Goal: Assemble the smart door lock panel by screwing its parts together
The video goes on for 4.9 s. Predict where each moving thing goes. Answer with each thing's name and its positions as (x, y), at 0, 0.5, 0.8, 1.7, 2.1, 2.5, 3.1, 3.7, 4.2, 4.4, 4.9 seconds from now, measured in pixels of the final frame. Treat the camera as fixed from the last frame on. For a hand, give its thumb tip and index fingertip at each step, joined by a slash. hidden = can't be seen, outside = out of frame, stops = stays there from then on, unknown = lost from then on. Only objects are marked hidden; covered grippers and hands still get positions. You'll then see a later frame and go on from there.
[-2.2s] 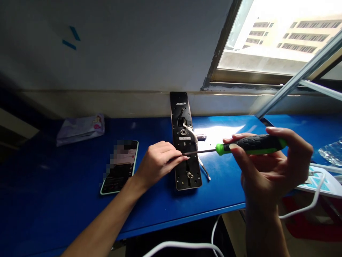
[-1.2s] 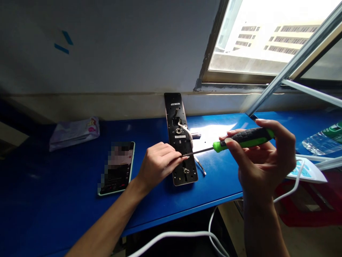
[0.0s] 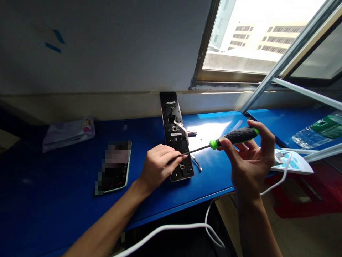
green and black screwdriver: (227, 140) (231, 158) (223, 163) (222, 158) (224, 158) (221, 155) (223, 156) (224, 151) (218, 155) (217, 157) (215, 156)
left hand: (186, 156)/(183, 158) (197, 188)/(200, 167) (197, 186)/(199, 169) (186, 177)/(192, 149) (186, 177)/(193, 156) (187, 175)/(193, 159) (187, 175)/(194, 159) (187, 175)/(195, 160) stops
right hand: (217, 142)/(247, 122) (217, 163)/(250, 141) (212, 165)/(236, 145) (231, 158)/(233, 141) (237, 159)/(233, 137) (231, 156)/(230, 136) (222, 155)/(235, 142) (237, 150)/(234, 130) (222, 155)/(226, 135) (219, 158)/(221, 138) (220, 162)/(219, 139)

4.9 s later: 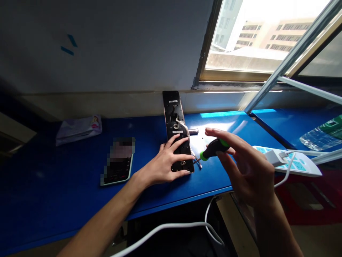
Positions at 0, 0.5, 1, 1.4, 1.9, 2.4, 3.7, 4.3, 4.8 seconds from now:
green and black screwdriver: (212, 149) (214, 152) (239, 136) (224, 132) (226, 132) (211, 134) (218, 136) (198, 148) (188, 159)
small black screw: (203, 138) (203, 138) (203, 138) (203, 133) (181, 136) (172, 144) (176, 149) (176, 162) hidden
left hand: (188, 173)/(195, 159) (188, 173)/(195, 159) (194, 161)/(196, 145) (194, 145)/(198, 144) (177, 146)/(178, 139) (171, 147)/(171, 147) (175, 153)/(178, 151) (163, 169)/(176, 162) (163, 179)/(177, 165)
right hand: (217, 156)/(214, 132) (213, 161)/(215, 138) (231, 140)/(251, 126) (219, 135)/(228, 126) (218, 135)/(243, 118) (205, 136)/(225, 118) (214, 131)/(232, 124) (188, 156)/(198, 132) (181, 163)/(181, 147)

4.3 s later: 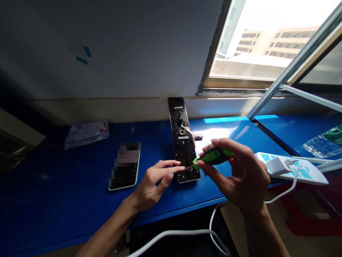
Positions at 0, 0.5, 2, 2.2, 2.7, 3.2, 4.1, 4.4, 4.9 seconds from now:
green and black screwdriver: (210, 157) (201, 167) (198, 162) (197, 166) (199, 162) (198, 154) (196, 158) (198, 158) (196, 161)
left hand: (172, 176)/(184, 169) (172, 185)/(184, 171) (180, 180)/(182, 162) stops
right hand: (199, 164)/(211, 142) (192, 171)/(195, 156) (211, 162)/(201, 144) (200, 166)/(202, 152) (196, 162)/(201, 144) (208, 153)/(200, 132) (202, 160)/(200, 141) (210, 156)/(199, 137) (204, 163)/(196, 145)

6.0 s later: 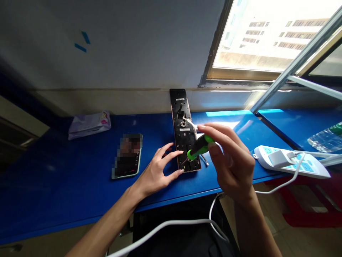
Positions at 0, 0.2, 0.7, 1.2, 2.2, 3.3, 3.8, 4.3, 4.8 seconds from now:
green and black screwdriver: (198, 147) (194, 151) (192, 155) (189, 162) (203, 123) (197, 134) (200, 137) stops
black door lock panel with white cable: (184, 131) (184, 131) (184, 131) (184, 131) (184, 118) (180, 129) (183, 133) (183, 135) (183, 137)
left hand: (181, 170)/(182, 153) (181, 171)/(182, 153) (182, 170)/(184, 152) (184, 170)/(185, 152) (183, 126)/(177, 114) (184, 136)/(176, 112) (186, 133)/(176, 115) (186, 132)/(177, 115) (172, 121)/(170, 116)
right hand: (206, 148)/(199, 128) (198, 153)/(193, 136) (201, 159)/(188, 147) (195, 160)/(183, 152) (203, 122)/(208, 130) (196, 136)/(200, 138) (198, 123)/(201, 126) (190, 114)/(191, 114) (189, 119)/(190, 116)

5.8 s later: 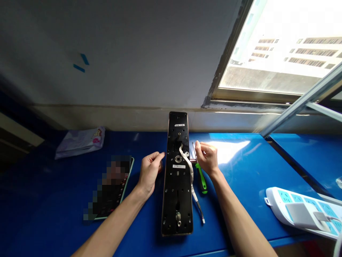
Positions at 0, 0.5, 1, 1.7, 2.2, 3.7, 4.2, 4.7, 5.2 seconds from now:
green and black screwdriver: (199, 172) (199, 172) (199, 172) (199, 172) (199, 171) (175, 116) (176, 119) (169, 126) (176, 125)
black door lock panel with white cable: (178, 171) (178, 171) (178, 171) (178, 171) (178, 171) (183, 182) (184, 184) (185, 187) (185, 190)
left hand: (166, 153)/(153, 166) (166, 153)/(153, 167) (167, 150)/(159, 166) (167, 152)/(160, 166) (170, 151)/(164, 144) (177, 164)/(165, 138) (178, 167)/(172, 141) (178, 167)/(179, 149) (180, 170)/(181, 154)
right hand: (190, 145)/(191, 139) (188, 150)/(189, 144) (197, 144)/(199, 139) (194, 145)/(195, 140) (196, 173)/(201, 168) (173, 119)/(179, 103) (170, 117)/(176, 111) (161, 123)/(166, 121) (164, 118)/(178, 122)

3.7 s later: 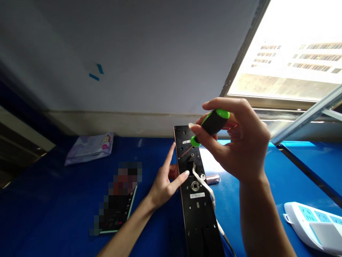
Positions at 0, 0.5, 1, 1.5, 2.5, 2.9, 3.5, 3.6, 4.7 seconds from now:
green and black screwdriver: (206, 130) (201, 132) (197, 141) (201, 139) (206, 145) (199, 149) (196, 159) (199, 155) (212, 155)
black door lock panel with white cable: (197, 194) (198, 197) (199, 200) (199, 203) (200, 205) stops
left hand: (190, 174)/(175, 146) (191, 177)/(183, 149) (191, 177)/(190, 157) (193, 181)/(192, 163) (194, 181)/(190, 165) (196, 185)/(192, 162) stops
right hand: (193, 129)/(201, 114) (188, 127)/(195, 121) (180, 134)/(187, 132) (182, 128)/(197, 132) (191, 121)/(202, 139) (179, 138)/(192, 143) (187, 149)/(179, 145) (188, 140)/(193, 147) (193, 141)/(187, 136)

